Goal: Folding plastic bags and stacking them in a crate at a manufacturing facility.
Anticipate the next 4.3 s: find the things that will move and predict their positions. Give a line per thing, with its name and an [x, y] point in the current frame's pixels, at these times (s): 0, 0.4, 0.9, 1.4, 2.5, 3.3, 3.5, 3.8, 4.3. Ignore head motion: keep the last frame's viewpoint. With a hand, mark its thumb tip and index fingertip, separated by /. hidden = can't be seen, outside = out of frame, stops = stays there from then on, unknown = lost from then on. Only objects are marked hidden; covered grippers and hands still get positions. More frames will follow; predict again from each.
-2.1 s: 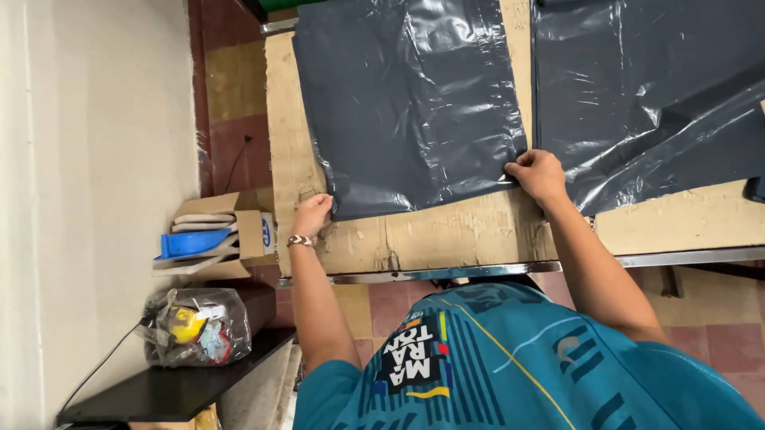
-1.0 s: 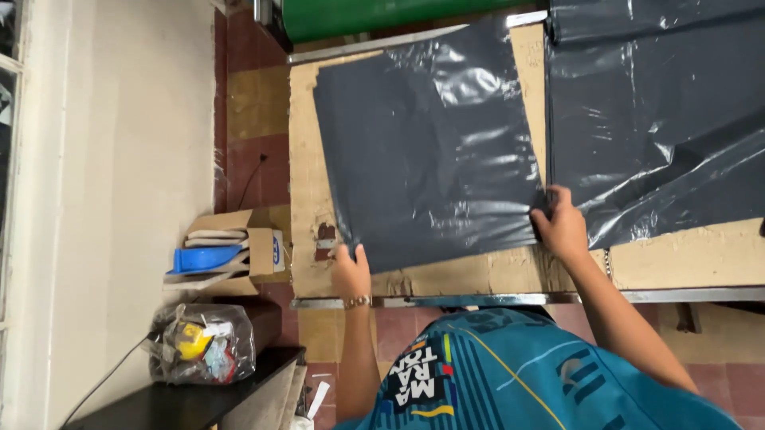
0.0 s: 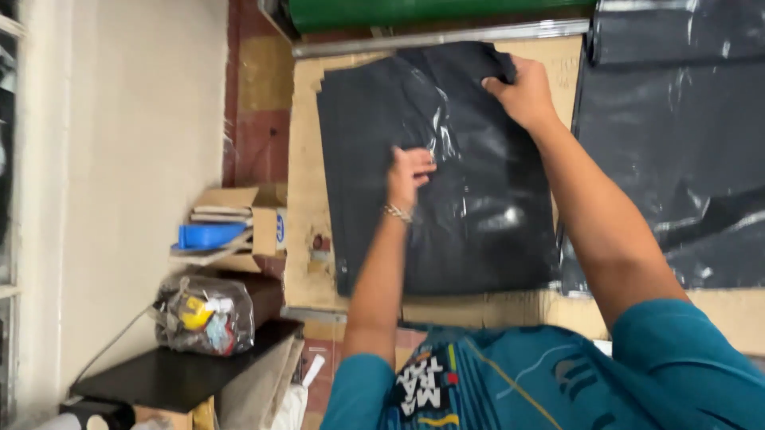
dark gray plastic bag: [436, 173] [444, 232] [435, 242] [429, 239] [415, 236] [386, 236] stops
dark gray plastic bag: [675, 125] [675, 125] [675, 125] [675, 125] [675, 125] [748, 133] outside outside [728, 333]
left hand: [392, 148]/[430, 151] [320, 179]/[340, 182] [416, 212]/[404, 189] [385, 300]/[364, 260] [364, 227]/[351, 226] [580, 255]/[583, 239] [575, 272]/[588, 243] [609, 274]/[605, 223] [594, 419]/[582, 419]
right hand: [489, 83]/[499, 80] [526, 262]/[525, 263] [432, 270]/[439, 209] [472, 228]/[498, 190] [557, 280]/[547, 273] outside outside outside outside

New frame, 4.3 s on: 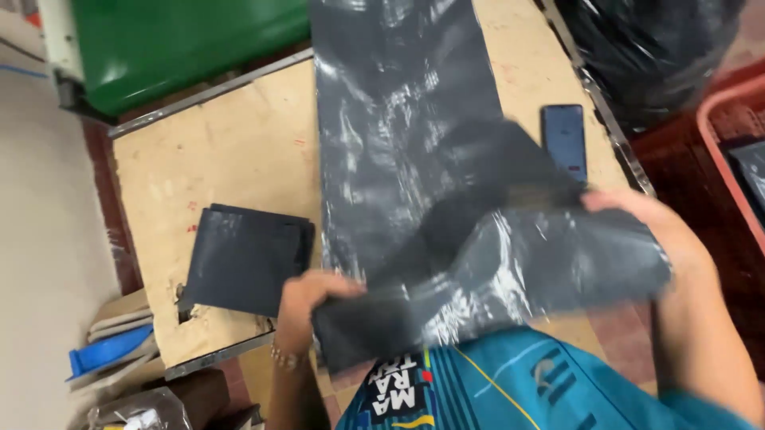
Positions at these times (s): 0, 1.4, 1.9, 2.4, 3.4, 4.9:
dark gray plastic bag: [424, 191] [408, 140] [414, 165] [414, 178] [435, 190] [467, 203]
left hand: [357, 291]/[357, 298] [389, 119]/[379, 103] [314, 125]/[360, 120] [335, 172]/[320, 154] [440, 201]/[430, 207] [433, 187]/[422, 178]
right hand: [601, 204]/[589, 197] [433, 34]/[454, 28] [462, 107]/[460, 102] [502, 193]/[497, 194] [426, 252]/[420, 237] [464, 238]/[467, 229]

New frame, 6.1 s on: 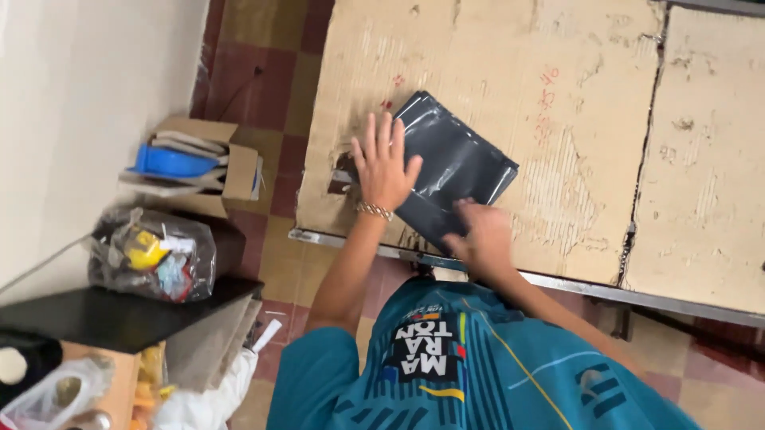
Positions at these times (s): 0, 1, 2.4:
dark gray plastic bag: [448, 171] [667, 257] outside
left hand: [419, 156]/[398, 121] [692, 228]/[709, 208] outside
right hand: [439, 236]/[457, 204] [682, 261]/[693, 234] outside

